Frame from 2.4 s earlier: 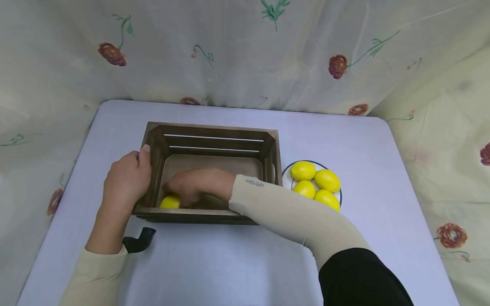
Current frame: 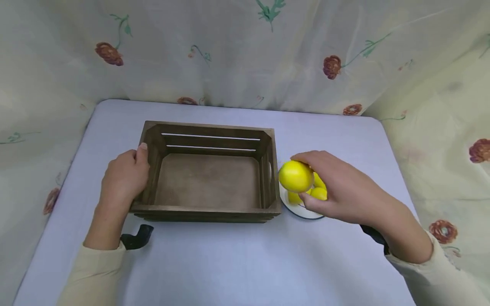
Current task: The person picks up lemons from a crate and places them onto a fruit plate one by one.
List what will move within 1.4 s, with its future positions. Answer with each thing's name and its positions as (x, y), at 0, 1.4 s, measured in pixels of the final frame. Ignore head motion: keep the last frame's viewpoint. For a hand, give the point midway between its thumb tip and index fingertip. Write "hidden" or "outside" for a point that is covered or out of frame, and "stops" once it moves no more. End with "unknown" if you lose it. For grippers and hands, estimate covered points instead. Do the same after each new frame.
yellow lemon: (296, 176) (297, 202)
right hand: (299, 179) (301, 200)

